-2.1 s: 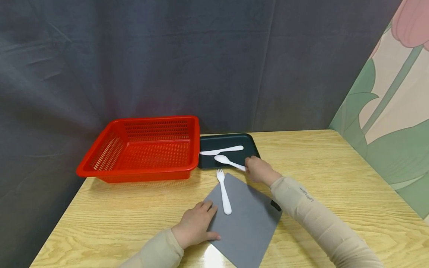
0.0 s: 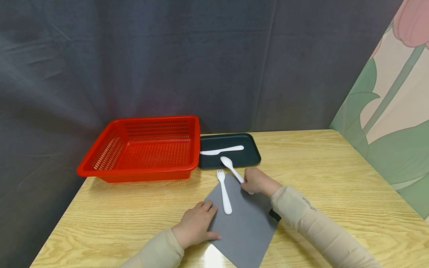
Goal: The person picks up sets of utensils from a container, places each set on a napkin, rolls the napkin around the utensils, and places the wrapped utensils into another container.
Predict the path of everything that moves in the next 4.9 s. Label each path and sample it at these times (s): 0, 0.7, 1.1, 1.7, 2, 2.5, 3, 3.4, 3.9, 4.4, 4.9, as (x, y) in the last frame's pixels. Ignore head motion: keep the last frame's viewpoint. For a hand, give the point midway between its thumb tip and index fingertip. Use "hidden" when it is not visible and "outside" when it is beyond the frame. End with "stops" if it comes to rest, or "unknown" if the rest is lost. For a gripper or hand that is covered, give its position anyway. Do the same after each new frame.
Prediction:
white plastic spoon: (235, 173) (238, 177) (237, 180) (235, 184) (235, 186) (235, 188) stops
right hand: (249, 185) (247, 189) (246, 192) (245, 198) (244, 200) (244, 203) (243, 204) (243, 203) (241, 203) stops

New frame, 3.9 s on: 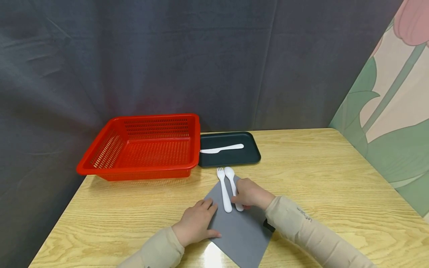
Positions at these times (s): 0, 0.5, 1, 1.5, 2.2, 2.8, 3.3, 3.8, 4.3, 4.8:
right hand: (241, 201) (239, 202) (238, 202) (238, 200) (238, 200) (238, 200) (239, 200) (239, 197) (239, 193) (240, 187)

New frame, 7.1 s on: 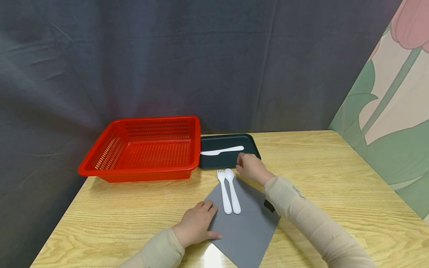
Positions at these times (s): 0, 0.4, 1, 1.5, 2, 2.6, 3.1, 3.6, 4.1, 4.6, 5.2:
right hand: (243, 166) (243, 163) (245, 160) (244, 156) (243, 154) (241, 153) (241, 152) (239, 150) (238, 149) (240, 151) (242, 151)

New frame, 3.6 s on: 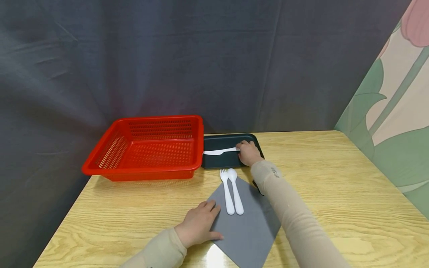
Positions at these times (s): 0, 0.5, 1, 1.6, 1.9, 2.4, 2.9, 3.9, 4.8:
right hand: (242, 150) (242, 149) (243, 151) (245, 151) (246, 151) (248, 150) (247, 149) (250, 148) (250, 148)

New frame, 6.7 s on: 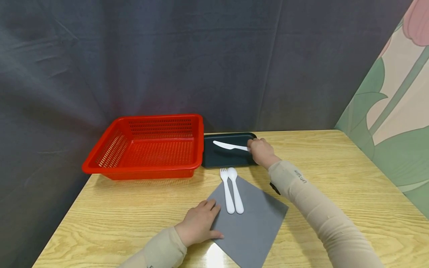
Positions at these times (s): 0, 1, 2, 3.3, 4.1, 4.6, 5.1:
white plastic knife: (235, 147) (236, 149) (236, 152) (240, 152) (241, 153) (241, 155) (243, 159)
right hand: (256, 151) (257, 155) (257, 158) (257, 162) (257, 166) (256, 167) (256, 170)

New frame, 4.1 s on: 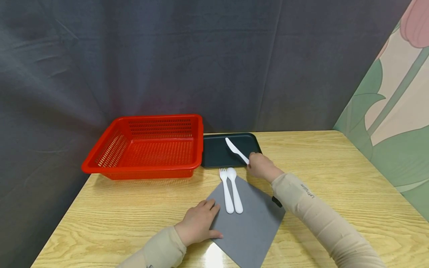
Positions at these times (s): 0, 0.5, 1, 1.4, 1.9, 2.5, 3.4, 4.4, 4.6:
white plastic knife: (240, 153) (241, 156) (242, 159) (242, 160) (243, 162) (244, 167) (245, 172) (245, 178) (245, 179)
right hand: (256, 166) (255, 167) (255, 170) (255, 172) (254, 175) (252, 177) (251, 184) (252, 187) (252, 189)

